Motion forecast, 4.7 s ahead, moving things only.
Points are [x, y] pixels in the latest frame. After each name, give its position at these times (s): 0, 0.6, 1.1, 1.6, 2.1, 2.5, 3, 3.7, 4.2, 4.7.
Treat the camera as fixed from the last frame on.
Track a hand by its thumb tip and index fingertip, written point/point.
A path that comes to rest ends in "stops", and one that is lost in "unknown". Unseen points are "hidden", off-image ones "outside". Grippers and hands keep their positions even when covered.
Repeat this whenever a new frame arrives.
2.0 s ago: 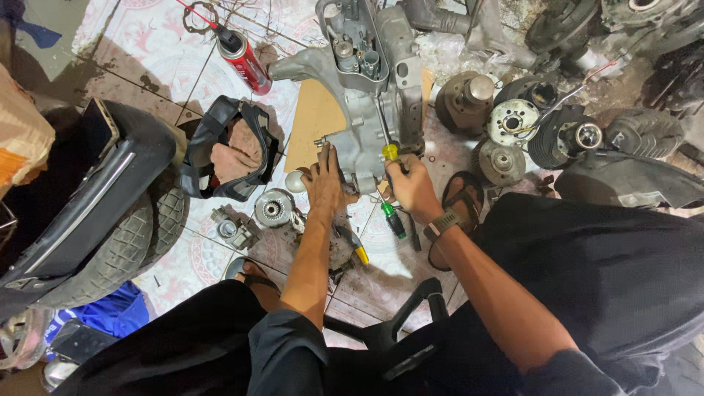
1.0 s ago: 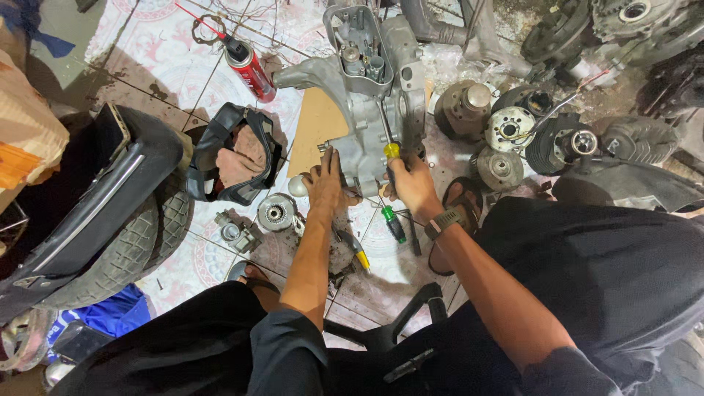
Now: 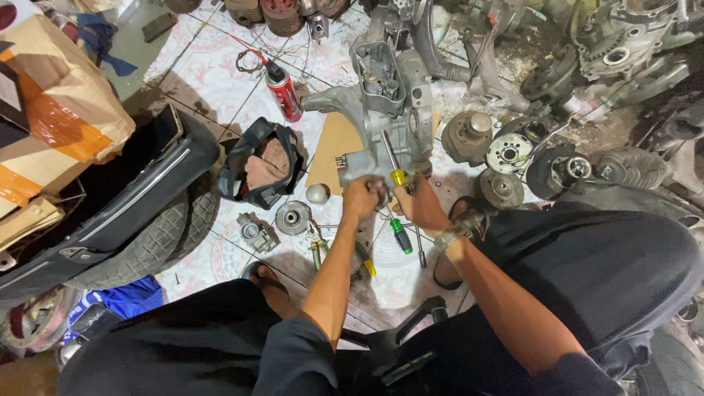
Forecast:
grey metal engine crankcase: [381, 125] [381, 125] [381, 125] [381, 125] [381, 125] [381, 125] [381, 125] [386, 120] [396, 84] [390, 92]
yellow and black screwdriver: [397, 174] [395, 188] [394, 189] [386, 187] [362, 168] [355, 144] [362, 132] [360, 132] [354, 95] [340, 72]
left hand: [379, 184]/[379, 183] [397, 183]/[401, 190] [396, 184]/[398, 188] [391, 183]/[388, 192] [382, 162]/[378, 170] [373, 141]/[370, 141] [379, 129]/[370, 131] [378, 130]/[368, 132] [377, 98]/[365, 97] [370, 82]/[359, 81]
right hand: [400, 184]/[402, 184] [390, 202]/[400, 194] [389, 200]/[395, 195] [390, 201]/[394, 194] [425, 141]/[429, 135] [428, 56]/[436, 56] [415, 67]/[423, 77] [402, 69]/[417, 73] [415, 21]/[426, 37] [427, 39]/[430, 54]

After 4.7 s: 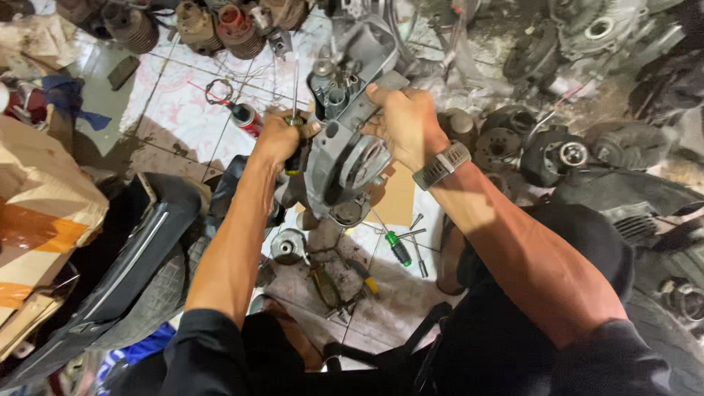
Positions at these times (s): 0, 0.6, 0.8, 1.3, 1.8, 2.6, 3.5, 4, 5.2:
grey metal engine crankcase: [347, 137] [329, 147] [341, 150] [348, 158] [351, 159] [348, 166] [339, 169] stops
yellow and black screwdriver: [295, 119] [274, 132] [293, 124] [322, 116] [327, 116] [331, 125] [311, 252] [358, 268] [376, 261]
left hand: [327, 124]/[317, 123] [295, 151]/[295, 143] [308, 143]/[309, 142] [317, 132]/[327, 132] [323, 131]/[335, 132] [319, 137]/[321, 144] [317, 248]/[308, 234] [363, 287]/[353, 269] [383, 273]/[368, 267]
right hand: [369, 88]/[380, 94] [346, 120]/[356, 131] [367, 137]/[369, 141] [380, 151]/[379, 163] [380, 160]/[374, 164] [366, 169]/[361, 170] [363, 162]/[359, 168] [365, 164]/[358, 170] [363, 168]/[359, 180]

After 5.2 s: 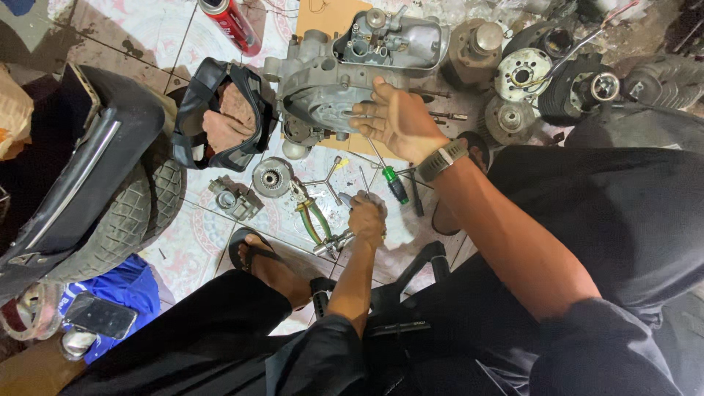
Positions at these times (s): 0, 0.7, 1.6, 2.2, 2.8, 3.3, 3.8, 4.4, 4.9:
grey metal engine crankcase: [343, 79] [360, 82] [356, 73] [356, 56] [338, 59] [335, 50] [332, 52] stops
left hand: [376, 210]/[360, 203] [313, 90]/[300, 71] [308, 75]/[293, 68] [292, 10]/[290, 32] [263, 17]/[281, 47] [256, 11]/[270, 44] [250, 7]/[275, 50] [246, 25]/[257, 30] [252, 37]/[259, 43]
right hand: [378, 75]/[368, 94] [389, 87]/[379, 113] [423, 106]/[425, 111] [432, 69]/[434, 60] [432, 20]/[426, 31] [407, 17]/[422, 7] [403, 28]/outside [420, 124]/[432, 132] [403, 177]/[418, 171]

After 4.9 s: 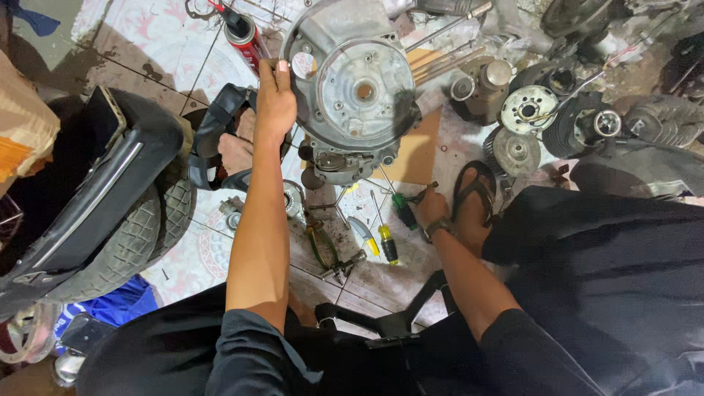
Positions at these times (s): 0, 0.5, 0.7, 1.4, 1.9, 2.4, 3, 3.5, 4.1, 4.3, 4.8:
metal T-handle socket wrench: [424, 198] [424, 184] [401, 181] [346, 195] [325, 212] [328, 207] [316, 204] [326, 199] [310, 226] [312, 218] [326, 217]
left hand: [280, 63]/[284, 69] [282, 72]/[287, 61] [284, 74]/[285, 57] stops
right hand: [411, 201]/[426, 196] [418, 186]/[434, 182] [393, 191]/[403, 177] [338, 199]/[341, 186] [323, 214]/[330, 199] [317, 211]/[328, 197] [310, 206]/[310, 196] [321, 205]/[330, 184] [318, 218]/[314, 223] [312, 218]/[311, 218] [359, 185]/[340, 185]

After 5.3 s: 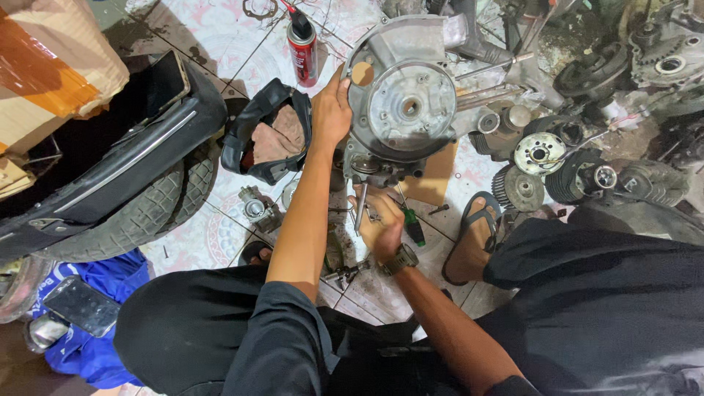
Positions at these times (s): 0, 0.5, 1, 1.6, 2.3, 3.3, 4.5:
right hand: [351, 199]/[358, 196] [352, 198]/[356, 193] [367, 201]/[352, 189] [348, 197]/[354, 192] [347, 198]/[357, 197] [369, 211]/[351, 191] [365, 208]/[352, 192]

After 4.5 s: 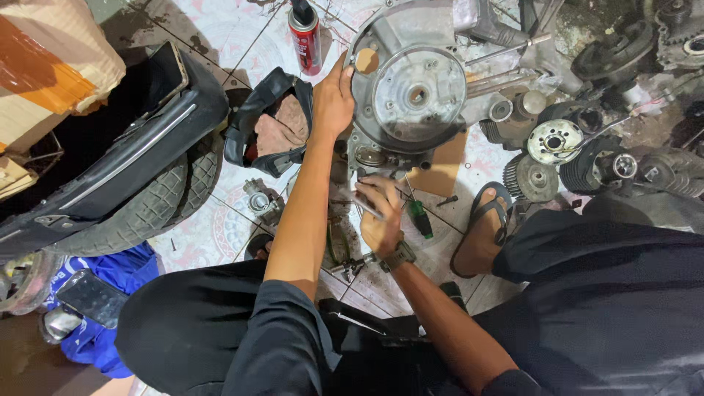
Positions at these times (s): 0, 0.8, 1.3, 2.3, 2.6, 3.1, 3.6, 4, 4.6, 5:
metal T-handle socket wrench: [362, 201] [361, 204] [363, 200] [360, 205] [364, 200] [361, 206] [358, 214] [361, 218] [377, 214] [377, 221]
right hand: [370, 202]/[356, 186] [366, 196]/[353, 188] [371, 209]/[358, 186] [360, 195]/[356, 185] [358, 195]/[360, 193] [372, 202]/[351, 188] [348, 223]/[350, 199] [362, 219]/[355, 205] [380, 235]/[368, 224] [377, 241]/[368, 236]

